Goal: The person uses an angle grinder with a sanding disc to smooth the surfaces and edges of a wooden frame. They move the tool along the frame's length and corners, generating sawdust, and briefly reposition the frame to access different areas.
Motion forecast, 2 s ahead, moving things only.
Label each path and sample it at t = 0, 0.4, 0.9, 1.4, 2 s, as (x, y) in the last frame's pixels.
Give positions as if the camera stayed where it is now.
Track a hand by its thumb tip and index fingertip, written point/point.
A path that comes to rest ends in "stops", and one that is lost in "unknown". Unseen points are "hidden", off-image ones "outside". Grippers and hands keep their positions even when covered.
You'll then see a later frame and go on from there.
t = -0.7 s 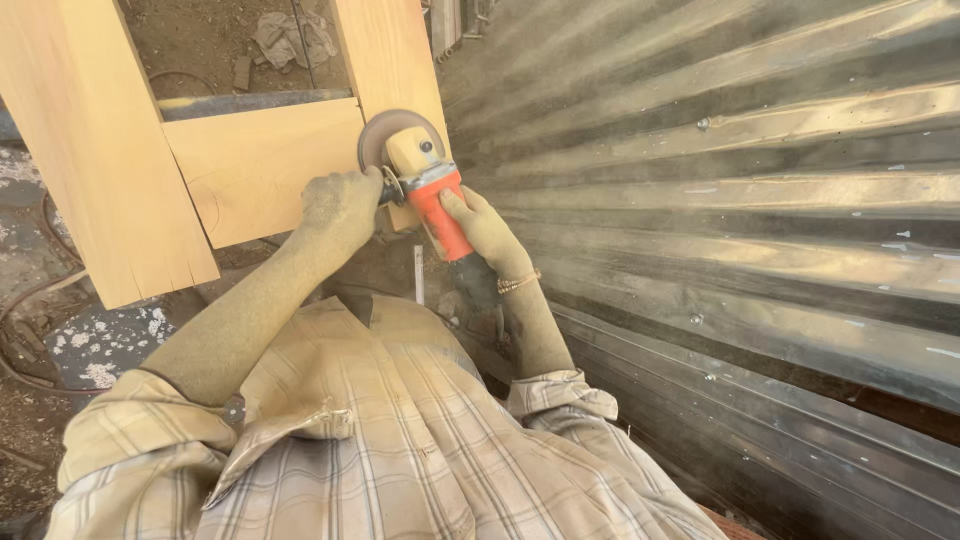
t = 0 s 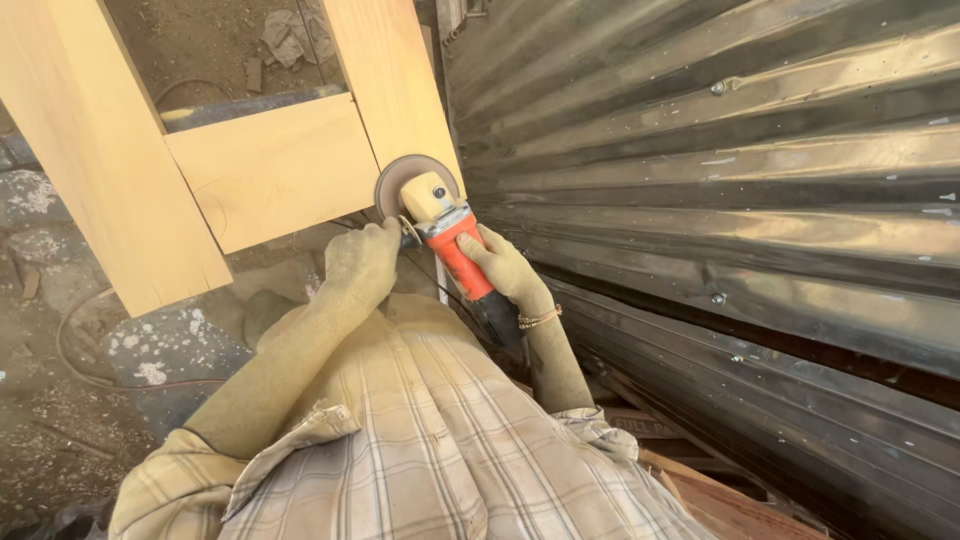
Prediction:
orange angle grinder with sanding disc: (453, 243) (501, 308) (519, 205) (454, 200) (429, 236)
left hand: (383, 261)/(382, 241) (422, 295)/(435, 277) (457, 348)/(447, 282) (352, 312)/(325, 263) (205, 260)/(128, 217)
right hand: (462, 237)/(450, 245) (475, 332)/(500, 303) (492, 216)/(508, 192) (430, 218)/(442, 194) (402, 256)/(421, 238)

